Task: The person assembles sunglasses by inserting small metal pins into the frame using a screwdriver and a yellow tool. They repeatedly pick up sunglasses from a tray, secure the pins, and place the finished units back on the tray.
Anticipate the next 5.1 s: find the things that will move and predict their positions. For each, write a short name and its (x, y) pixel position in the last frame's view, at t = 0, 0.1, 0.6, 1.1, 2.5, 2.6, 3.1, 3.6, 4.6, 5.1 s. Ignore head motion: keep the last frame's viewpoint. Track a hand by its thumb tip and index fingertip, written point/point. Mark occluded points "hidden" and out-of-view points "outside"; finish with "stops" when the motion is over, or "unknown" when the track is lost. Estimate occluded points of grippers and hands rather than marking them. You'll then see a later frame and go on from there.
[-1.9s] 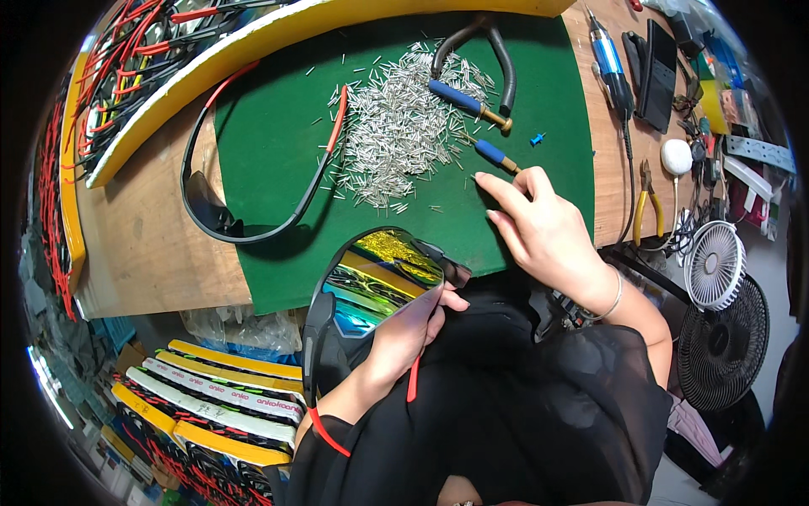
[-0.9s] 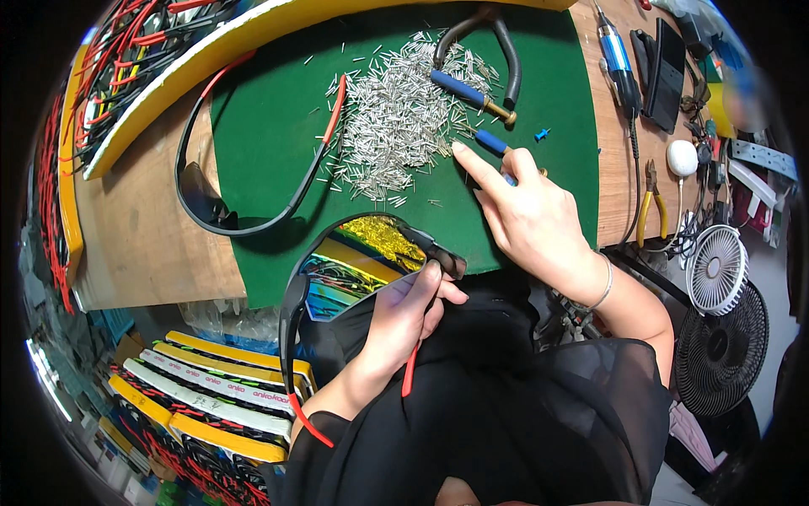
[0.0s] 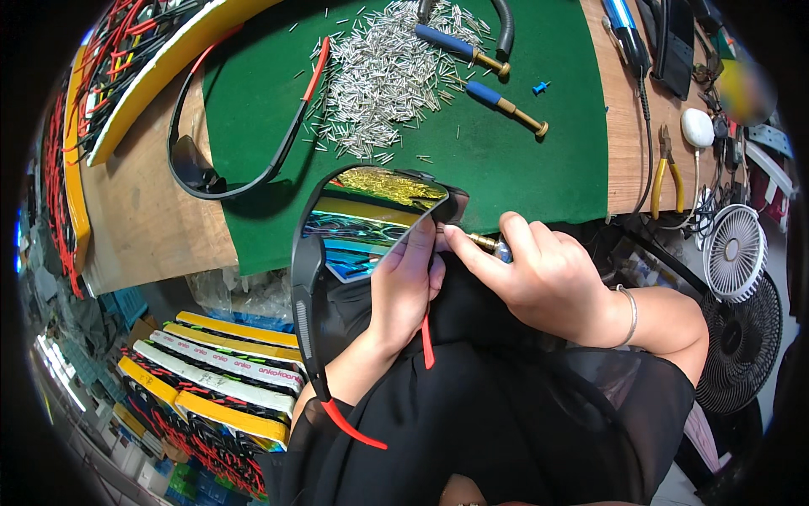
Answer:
mirrored sunglasses with red-tipped arms: (364, 218) (359, 217) (356, 216) (373, 203) (329, 171) (276, 191) (394, 177) (408, 141) (161, 198) (129, 204)
mirrored sunglasses with red-tipped arms: (200, 180) (200, 180) (200, 180) (200, 180) (200, 180) (200, 180) (200, 180) (200, 180) (169, 181) (136, 173)
green electric screwdriver: (508, 252) (507, 252) (504, 251) (486, 242) (498, 245) (557, 189) (597, 126) stops
left hand: (422, 210)/(447, 239) (422, 210)/(447, 239) (421, 210)/(447, 236) (423, 214)/(449, 229) (386, 199)/(413, 218) (365, 199)/(396, 214) (442, 243)/(455, 214) (434, 240)/(434, 207) (172, 195)/(179, 181) (183, 209)/(190, 193)
right hand: (498, 258)/(466, 231) (494, 258)/(467, 231) (495, 255)/(469, 227) (472, 249)/(494, 237) (501, 242)/(495, 212) (542, 202)/(546, 168) (470, 220)/(463, 161) (453, 186)/(443, 185) (246, 215)/(210, 167) (233, 168)/(231, 176)

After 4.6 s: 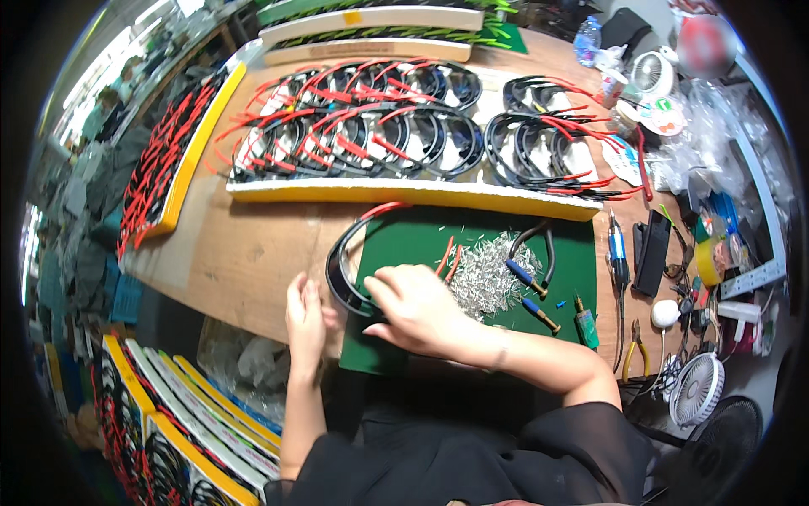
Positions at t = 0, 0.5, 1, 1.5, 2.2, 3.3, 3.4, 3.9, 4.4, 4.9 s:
mirrored sunglasses with red-tipped arms: (354, 288) (348, 278) (518, 60) (499, 58) (476, 87) (476, 97) (476, 97) (476, 97) hidden hidden
mirrored sunglasses with red-tipped arms: (341, 278) (337, 259) (515, 57) (495, 56) (470, 87) (468, 96) (468, 96) (468, 96) hidden hidden
mirrored sunglasses with red-tipped arms: (465, 86) (465, 86) (464, 75) (454, 65) (396, 11) (278, 281) (262, 278) (379, 342) (463, 380) (478, 328)
mirrored sunglasses with red-tipped arms: hidden hidden (451, 82) (440, 71) (396, 44) (335, 274) (333, 277) (316, 273) stops
left hand: (309, 283)/(306, 275) (304, 297)/(309, 289) (462, 111)/(451, 100) (456, 90)/(451, 91) (386, 33)/(392, 31) (244, 299)/(245, 290) (225, 301)/(225, 291) (356, 345)/(348, 330) (433, 397)/(431, 371) (485, 378)/(499, 388)
right hand: (378, 329)/(380, 290) (402, 300)/(407, 305) (525, 89)/(533, 85) (507, 85)/(507, 83) (467, 113)/(484, 112) (469, 338)/(467, 318) (470, 341)/(467, 321) (504, 298)/(479, 294) (549, 359)/(540, 357) (489, 418)/(481, 408)

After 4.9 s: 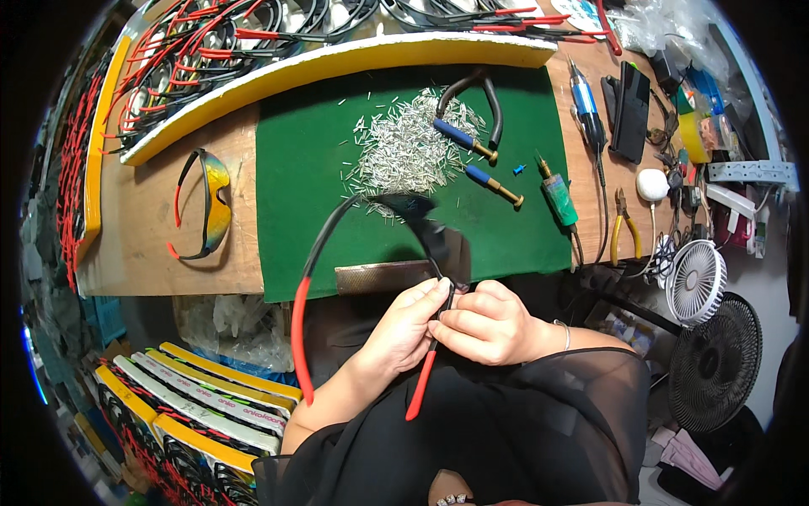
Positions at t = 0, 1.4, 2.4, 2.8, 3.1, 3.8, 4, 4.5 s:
mirrored sunglasses with red-tipped arms: (407, 218) (385, 263) (387, 291) (383, 296) (387, 290) (397, 269) (393, 267) (387, 272)
blue and brass hand screwdriver: (489, 182) (486, 284) (474, 280) (471, 280) (468, 279) (479, 276) stops
right hand: (451, 331)/(436, 322) (484, 292)/(481, 281) (473, 290)/(489, 293) (483, 291)/(490, 284) (473, 289)/(497, 284) (475, 285)/(490, 273) stops

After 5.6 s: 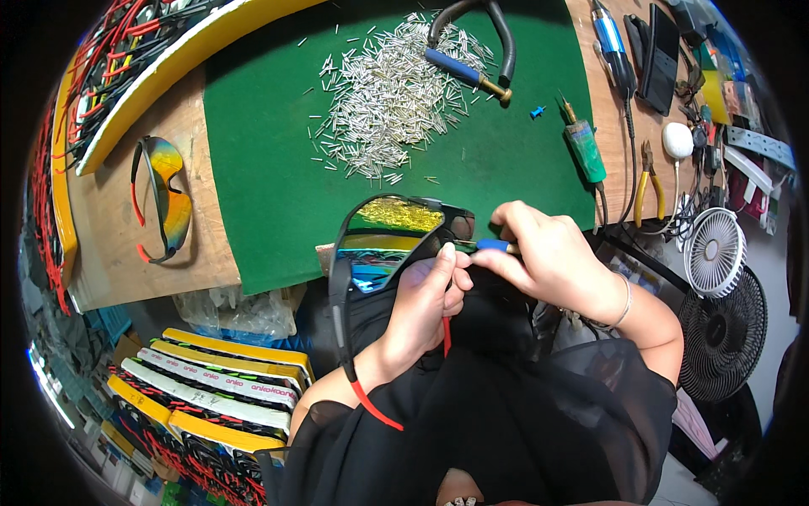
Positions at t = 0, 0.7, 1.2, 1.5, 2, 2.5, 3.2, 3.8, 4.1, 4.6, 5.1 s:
mirrored sunglasses with red-tipped arms: (389, 238) (387, 237) (395, 237) (389, 237) (387, 238) (393, 237) (443, 301) (395, 283) (375, 268) (361, 276) (338, 250)
blue and brass hand screwdriver: (502, 247) (491, 247) (500, 249) (499, 248) (494, 248) (503, 249) (507, 272) (505, 269) (506, 263) (515, 148) (515, 148)
yellow-handled cutting pliers: (648, 180) (648, 180) (648, 180) (648, 180) (648, 180) (648, 180) (648, 180) (648, 180) (648, 180) (648, 180) (658, 195)
left hand: (445, 245)/(466, 262) (444, 246)/(467, 265) (445, 244)/(467, 263) (443, 244)/(468, 261) (444, 246)/(466, 264) (445, 244)/(468, 262) (443, 271)/(460, 277) (429, 251)/(447, 262) (423, 248)/(440, 262) (424, 246)/(438, 246) (419, 236)/(433, 242)
right hand: (485, 252)/(505, 227) (494, 259)/(512, 241) (490, 257)/(515, 245) (491, 260)/(514, 246) (504, 262)/(515, 245) (491, 256)/(513, 245) (502, 281)/(508, 268) (491, 276)/(501, 262) (494, 275)/(510, 249) (589, 155)/(605, 143) (651, 206)/(654, 213)

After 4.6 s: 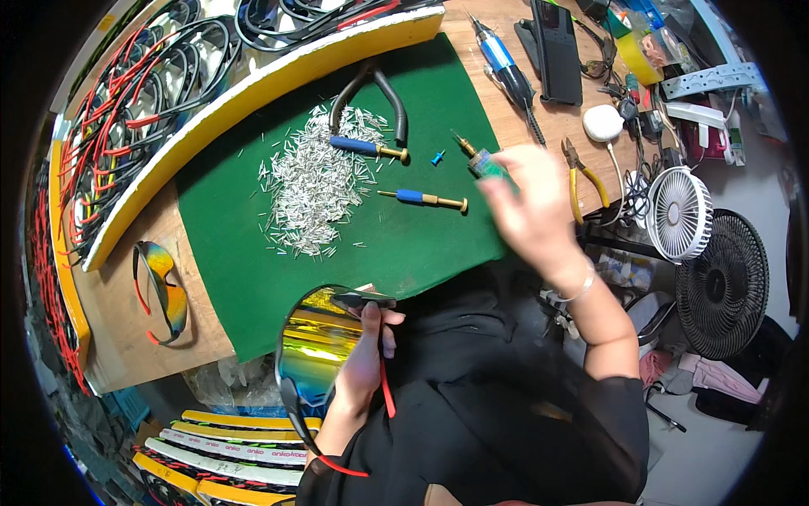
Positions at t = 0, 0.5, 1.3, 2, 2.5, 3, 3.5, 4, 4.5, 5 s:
mirrored sunglasses with red-tipped arms: (322, 335) (301, 317) (352, 331) (365, 328) (408, 341) (246, 329) (349, 306) (403, 276) (420, 272) (393, 282)
yellow-handled cutting pliers: (579, 175) (592, 187) (427, 328) (428, 328) (468, 342) (490, 316) (579, 177) (555, 192) stops
left hand: (369, 302)/(383, 299) (360, 294)/(377, 296) (354, 303)/(385, 302) (357, 300)/(385, 304) (372, 310)/(392, 308) (320, 296)/(342, 300) (368, 297)/(389, 299) (393, 329)/(400, 307) (394, 314)/(403, 300) (391, 315)/(400, 299)
right hand: (493, 180)/(504, 164) (588, 200)/(594, 206) (422, 343)/(414, 310) (423, 344)/(418, 314) (449, 351)/(443, 324) (498, 339)/(496, 304) (575, 190)/(595, 167) (400, 282)/(390, 274) (409, 282)/(394, 270) (398, 278)/(392, 274)

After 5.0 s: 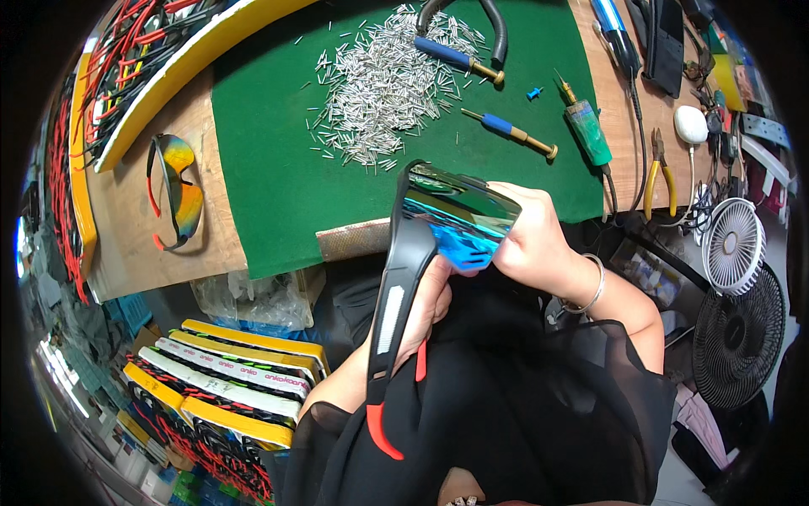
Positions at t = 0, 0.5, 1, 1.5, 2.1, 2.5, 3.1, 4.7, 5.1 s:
mirrored sunglasses with red-tipped arms: (458, 215) (417, 222) (368, 242) (331, 247) (335, 250) (340, 250) (324, 221) (364, 208) (368, 207)
green electric screwdriver: (587, 133) (587, 133) (587, 133) (611, 132) (492, 156) (489, 150) (508, 165) (500, 246) (493, 244)
left hand: (445, 253)/(457, 238) (432, 236)/(459, 257) (429, 238)/(458, 259) (396, 232)/(422, 243) (395, 226)/(421, 243) (399, 227)/(419, 242) (403, 218)/(429, 231) (411, 211)/(436, 232) (410, 209)/(436, 236)
right hand: (470, 212)/(463, 205) (455, 222)/(454, 220) (607, 123)/(619, 103) (599, 130)/(610, 102) (469, 173)/(452, 137) (467, 165)/(447, 127) (485, 180)/(468, 140) (500, 260)/(457, 233) (486, 250)/(454, 224)

